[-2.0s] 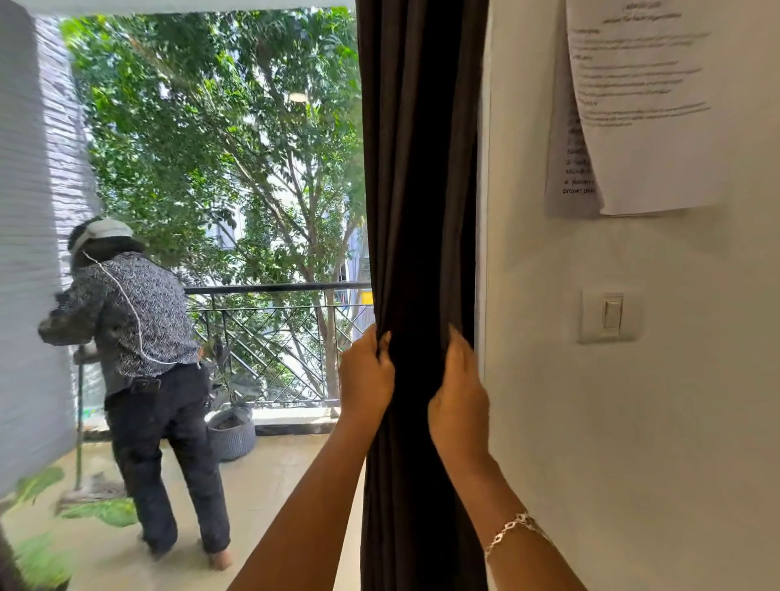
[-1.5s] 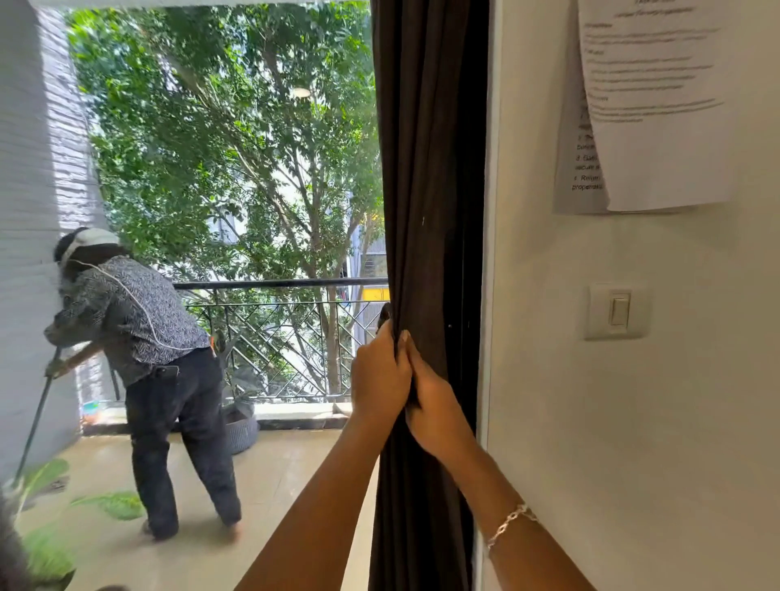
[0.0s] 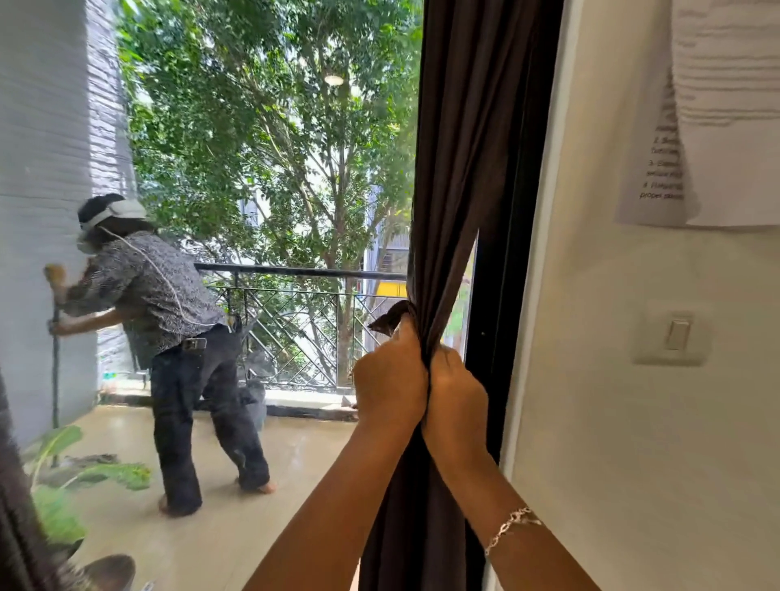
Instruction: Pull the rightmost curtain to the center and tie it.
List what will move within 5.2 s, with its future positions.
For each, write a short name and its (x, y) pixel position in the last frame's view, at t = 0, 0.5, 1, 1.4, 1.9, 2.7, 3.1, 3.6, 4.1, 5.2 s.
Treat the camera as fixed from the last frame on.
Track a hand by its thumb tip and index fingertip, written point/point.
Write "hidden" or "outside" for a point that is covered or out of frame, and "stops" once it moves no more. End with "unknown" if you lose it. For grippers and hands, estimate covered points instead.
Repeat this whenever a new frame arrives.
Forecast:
dark brown curtain: (433, 323) (440, 323) (418, 334) (404, 325) (414, 326) (434, 320) (439, 320) (436, 326) (425, 316) (422, 313)
dark brown fabric curtain tie: (390, 319) (409, 320) (425, 321) (436, 321) (426, 378) (423, 391) (439, 366) (437, 362) (426, 315) (420, 325)
left hand: (414, 331)/(406, 306) (470, 339)/(435, 336) (414, 342)/(422, 324) (397, 333)/(401, 326) (407, 335)/(398, 333) (467, 329)/(429, 345) (440, 337)/(421, 344) (433, 329)/(427, 352) (421, 356)/(406, 345) (435, 335)/(426, 323)
right hand: (422, 369)/(420, 351) (419, 405)/(423, 364) (449, 356)/(441, 274) (437, 320)/(441, 336) (416, 352)/(420, 376) (420, 348)/(400, 353) (422, 386)/(410, 390) (470, 371)/(456, 383) (442, 286)/(429, 286) (411, 283)/(429, 299)

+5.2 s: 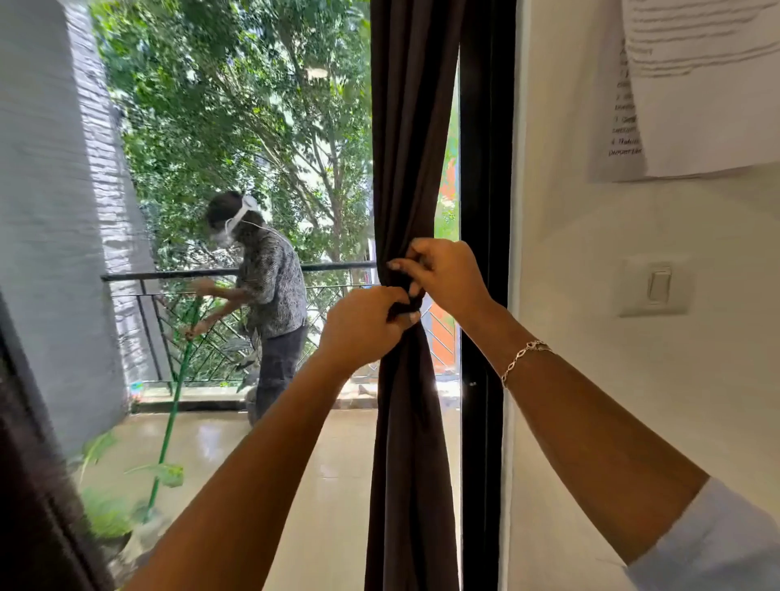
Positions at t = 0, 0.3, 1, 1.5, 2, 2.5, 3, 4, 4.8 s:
dark brown curtain: (402, 286) (406, 284) (421, 299) (411, 302) (422, 298) (422, 298) (429, 336) (437, 282) (464, 45)
dark brown fabric curtain tie: (405, 299) (407, 292) (423, 330) (410, 335) (419, 322) (422, 310) (416, 292) stops
left hand: (416, 305)/(409, 296) (422, 298)/(411, 320) (423, 297)/(425, 320) (415, 296)/(420, 320) (394, 301)/(394, 303) (370, 294)/(384, 313) (431, 414)/(419, 424) (440, 320)/(386, 260) (503, 99)/(425, 11)
right hand: (389, 259)/(408, 273) (391, 257)/(411, 272) (419, 347)/(434, 326) (420, 318)/(422, 328) (444, 313)/(439, 320) (468, 296)/(466, 311) (400, 395)/(421, 373) (416, 310)/(466, 257) (423, 25)/outside

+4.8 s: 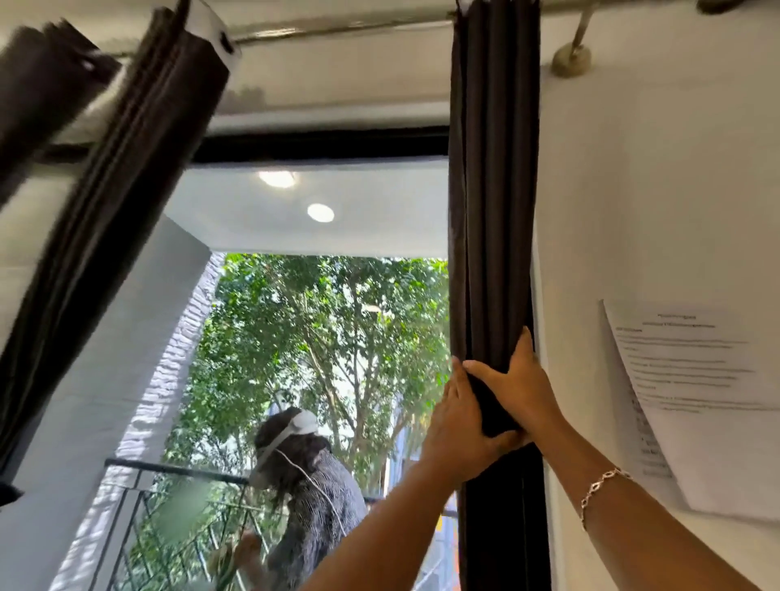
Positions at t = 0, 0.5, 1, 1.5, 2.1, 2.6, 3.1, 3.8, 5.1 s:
dark brown curtain: (494, 384) (447, 255) (373, 258) (391, 334) outside stops
left hand: (529, 431)/(464, 352) (441, 355)/(427, 346) (359, 365)/(339, 325) (393, 414)/(383, 358) (382, 572)/(347, 484) outside unknown
right hand: (462, 361)/(520, 320) (424, 311)/(430, 262) (356, 306)/(363, 261) (388, 334)/(422, 296) (413, 508)/(439, 445) outside unknown

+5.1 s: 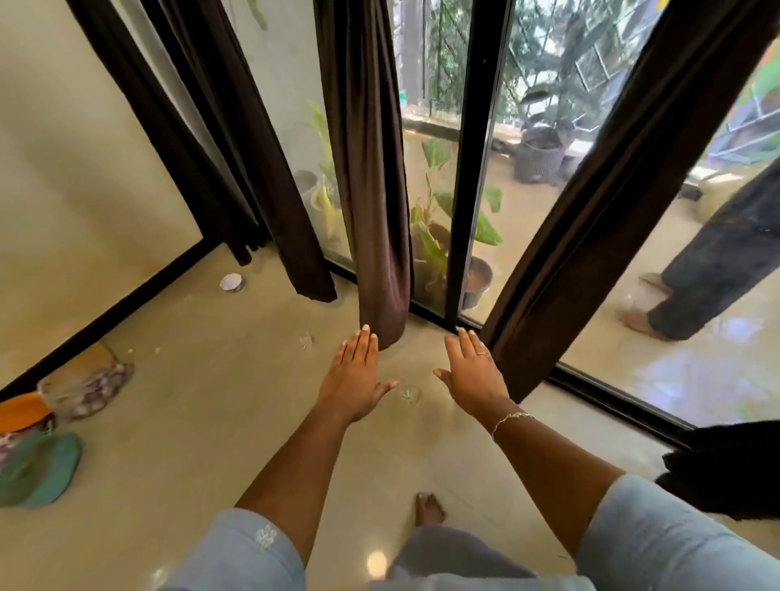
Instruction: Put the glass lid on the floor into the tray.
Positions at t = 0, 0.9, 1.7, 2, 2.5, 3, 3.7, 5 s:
clear cut-pattern glass: (409, 395) (409, 395) (406, 397) (405, 394) (425, 380) (472, 352) outside outside
left hand: (395, 374)/(373, 329) (396, 397)/(393, 363) (405, 404)/(402, 381) (406, 403)/(403, 385) (428, 389)/(424, 368) (471, 369)/(476, 333) outside outside
right hand: (435, 367)/(446, 332) (413, 399)/(425, 371) (406, 406)/(413, 381) (406, 398)/(412, 380) (421, 392)/(434, 363) (461, 369)/(491, 327) outside outside

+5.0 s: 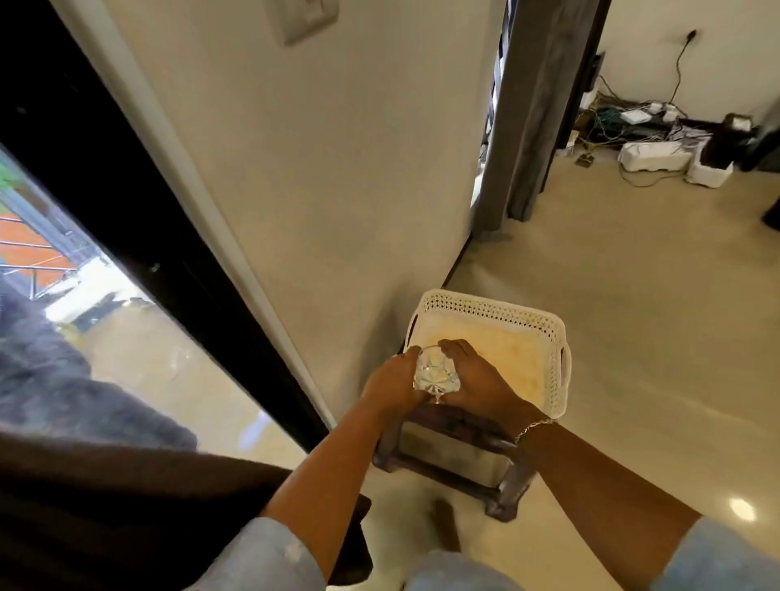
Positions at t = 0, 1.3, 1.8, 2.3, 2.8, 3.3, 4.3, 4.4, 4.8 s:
left hand: (438, 389)/(424, 349) (431, 373)/(419, 341) (436, 374)/(416, 340) (445, 475)/(403, 429) outside outside unknown
right hand: (432, 396)/(439, 340) (433, 378)/(435, 347) (431, 364)/(434, 323) (436, 465)/(428, 402) outside/(373, 569) outside unknown

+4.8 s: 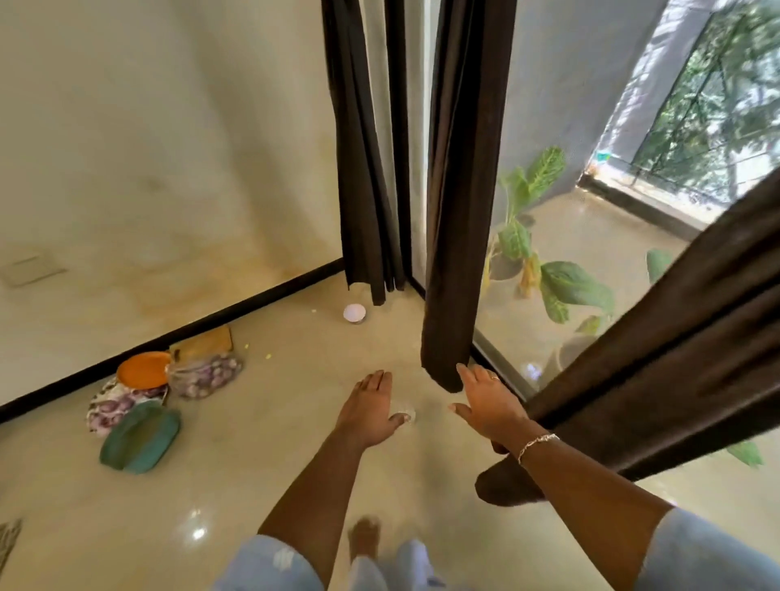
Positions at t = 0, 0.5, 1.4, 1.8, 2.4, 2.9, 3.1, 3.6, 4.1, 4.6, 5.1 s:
clear cut-pattern glass: (405, 414) (405, 414) (401, 418) (403, 415) (408, 371) (430, 342) (446, 366) (565, 566) outside hidden hidden
left hand: (407, 408)/(387, 363) (389, 365)/(385, 332) (400, 423)/(394, 403) (398, 414)/(399, 406) (394, 365)/(406, 351) (403, 334)/(431, 322) (420, 355)/(451, 346) (529, 563)/(579, 554) outside unknown
right hand: (449, 401)/(458, 359) (416, 374)/(438, 348) (405, 429)/(408, 400) (407, 421)/(409, 398) (410, 380)/(418, 348) (423, 357)/(445, 320) (433, 382)/(467, 341) outside/(607, 555) outside unknown

